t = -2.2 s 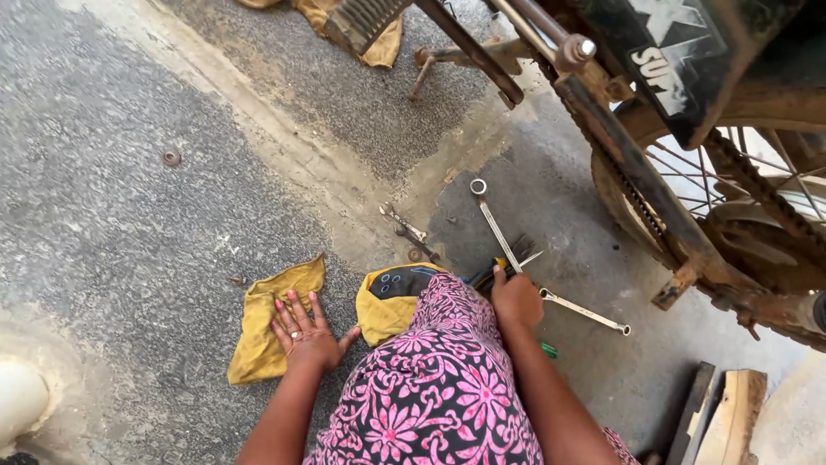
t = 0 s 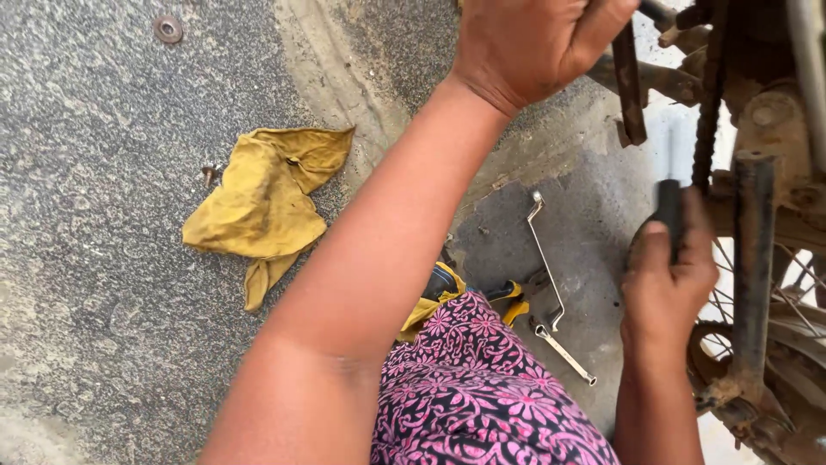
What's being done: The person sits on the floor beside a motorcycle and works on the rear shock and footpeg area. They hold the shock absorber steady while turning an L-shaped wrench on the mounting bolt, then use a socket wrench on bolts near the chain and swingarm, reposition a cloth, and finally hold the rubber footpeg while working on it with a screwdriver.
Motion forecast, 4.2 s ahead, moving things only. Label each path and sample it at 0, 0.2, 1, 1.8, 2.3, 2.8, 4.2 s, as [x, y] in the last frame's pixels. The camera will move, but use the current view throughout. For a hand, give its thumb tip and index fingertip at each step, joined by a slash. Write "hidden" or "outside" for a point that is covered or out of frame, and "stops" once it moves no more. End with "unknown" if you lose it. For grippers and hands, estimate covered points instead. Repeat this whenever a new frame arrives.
black-handled screwdriver: [669, 207] [708, 252] outside outside outside [814, 51] outside
right hand: [658, 225]/[690, 190] [692, 279]/[729, 246] outside outside outside [778, 105]/[825, 81] outside

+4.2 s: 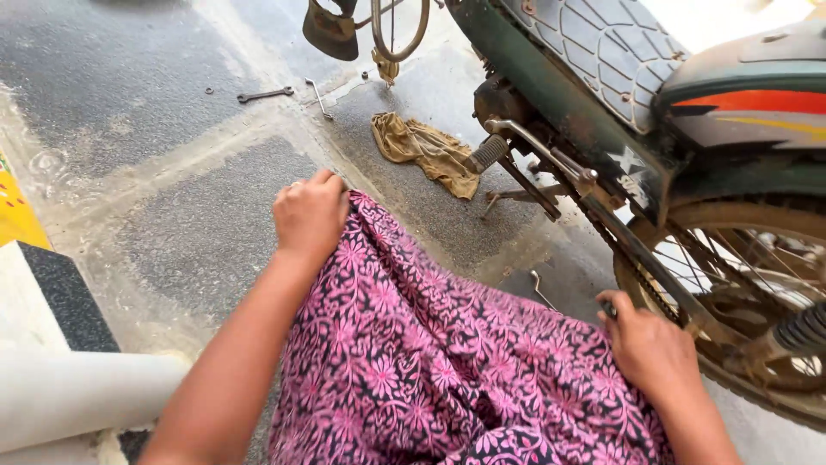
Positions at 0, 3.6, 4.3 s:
black-handled screwdriver: [608, 309] [680, 308] [541, 199]
left hand: [349, 200]/[340, 201] [357, 168]/[336, 140] [489, 140]/[474, 111]
right hand: [601, 317]/[605, 297] [687, 332]/[693, 311] [541, 211]/[547, 198]

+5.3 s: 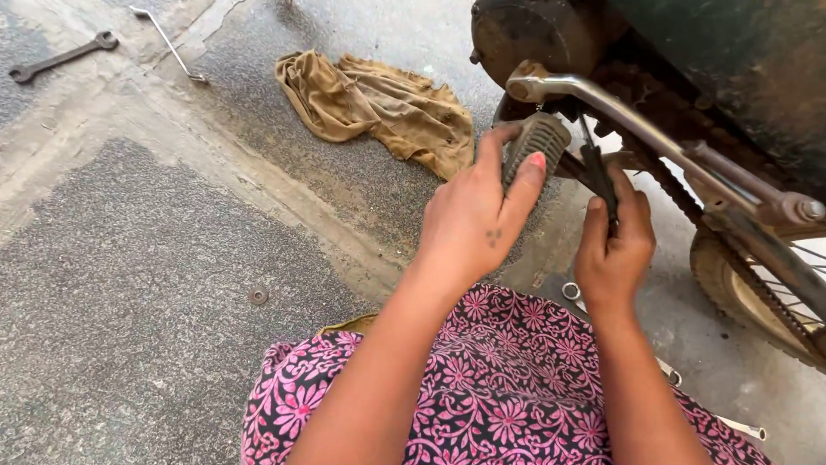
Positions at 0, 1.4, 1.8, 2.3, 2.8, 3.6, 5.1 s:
black-handled screwdriver: [595, 171] [586, 160] [582, 165] [591, 185] [585, 189] [607, 183] [609, 197]
left hand: [536, 158]/[511, 131] [538, 153]/[515, 126] [538, 158]/[516, 130] [539, 157]/[516, 129] [540, 160]/[517, 130] [523, 162]/[494, 126] [516, 164]/[481, 124]
right hand: [600, 200]/[614, 165] [592, 190]/[602, 164] [589, 196]/[599, 169] [591, 220]/[605, 193] [585, 224]/[599, 197] [618, 217]/[619, 191] [624, 220]/[628, 199]

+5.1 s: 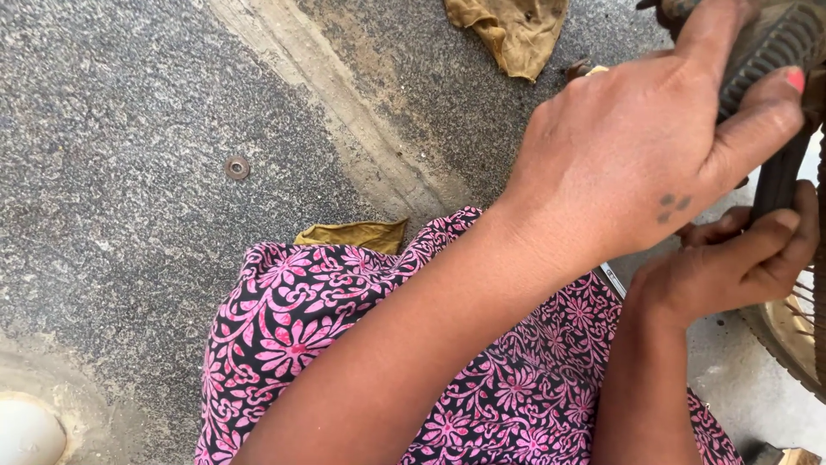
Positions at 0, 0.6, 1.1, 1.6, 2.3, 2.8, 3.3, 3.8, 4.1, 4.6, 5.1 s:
black-handled screwdriver: [778, 174] [757, 177] [740, 178] [773, 166] [794, 138] [759, 157] [775, 146] [784, 143] [781, 139] [777, 137] [792, 118]
left hand: [793, 103]/outside [779, 102]/outside [772, 104]/outside [777, 99]/outside [758, 100]/outside [756, 99]/[696, 21] [761, 106]/[694, 25] [769, 113]/[703, 26] [771, 109]/[708, 21] [772, 99]/outside [769, 95]/[732, 12]
right hand: [789, 215]/[800, 184] [765, 205]/[775, 181] [730, 199]/[744, 164] [777, 204]/[784, 182] [797, 200]/[765, 194] [764, 186]/[795, 161] [772, 165]/[788, 146] [779, 165]/[769, 152] [777, 172]/[786, 161] [787, 177]/[814, 146] [802, 175]/outside

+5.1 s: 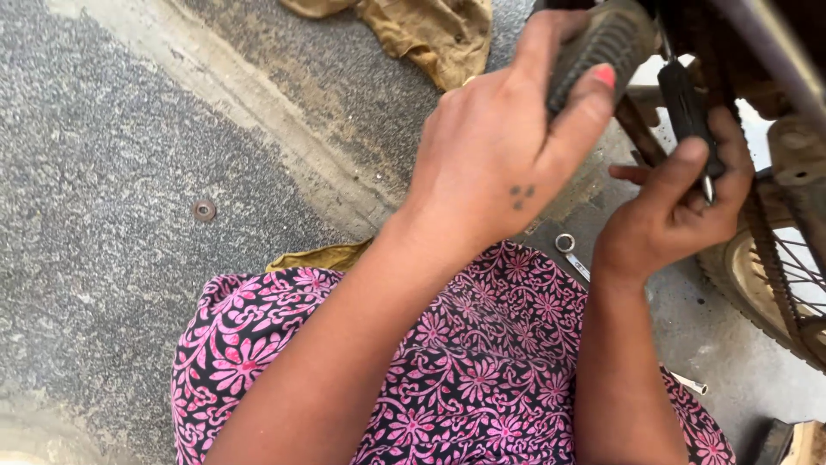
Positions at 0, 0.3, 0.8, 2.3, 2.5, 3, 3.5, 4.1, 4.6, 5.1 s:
black-handled screwdriver: [681, 97] [678, 101] [664, 95] [679, 97] [665, 98] [672, 98] [685, 113] [664, 99] [685, 117] [675, 120]
left hand: [606, 82]/[570, 15] [608, 77]/[585, 16] [611, 77]/[593, 21] [615, 78]/[590, 29] [620, 79]/[596, 21] [623, 78]/[598, 20] [622, 86]/[605, 25] stops
right hand: [698, 148]/[727, 117] [691, 150]/[709, 126] [674, 142]/[692, 119] [692, 143]/[708, 114] [670, 141]/[685, 120] [690, 145]/[697, 115] [712, 157]/[707, 135] [683, 146]/[696, 121] [721, 162]/[705, 145] [705, 163]/[699, 143]

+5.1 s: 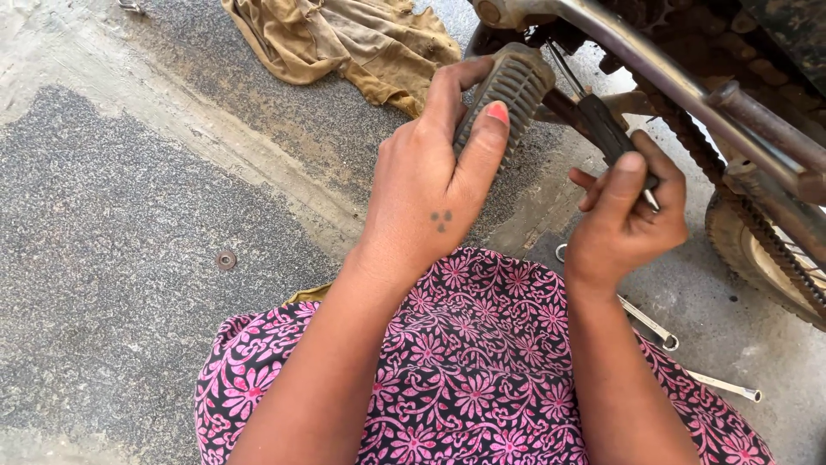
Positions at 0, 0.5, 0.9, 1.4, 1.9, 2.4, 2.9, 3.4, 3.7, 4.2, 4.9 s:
black-handled screwdriver: [600, 121] [592, 130] [616, 126] [609, 127] [616, 126] [585, 129] [598, 119] [595, 112] [604, 110] [601, 115] [577, 118]
right hand: [635, 156]/[632, 137] [620, 166]/[627, 146] [645, 171]/[652, 148] [646, 163]/[642, 142] [655, 165]/[649, 143] [595, 158]/[613, 139] [619, 153]/[632, 138] [615, 136]/[627, 121] [619, 139]/[632, 122] [621, 142]/[627, 132] [585, 147]/[600, 137]

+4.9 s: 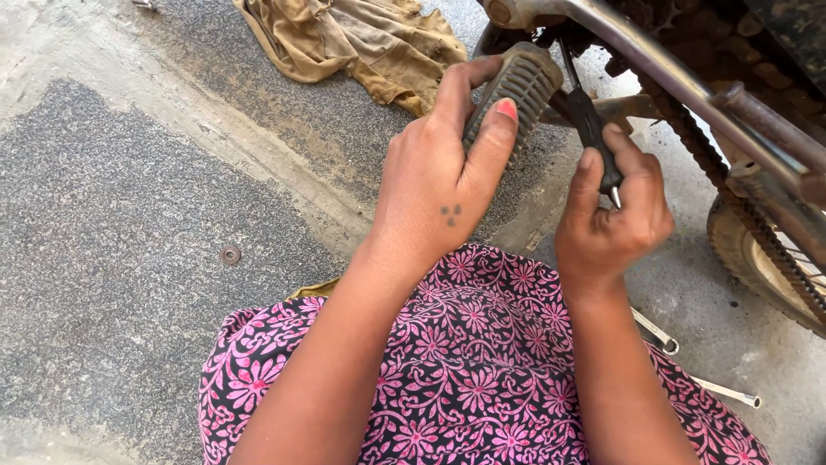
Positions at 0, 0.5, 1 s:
black-handled screwdriver: [586, 120] [632, 103] [631, 116]
right hand: [593, 149]/[608, 139] [671, 136]/[667, 130] [663, 144]/[674, 129]

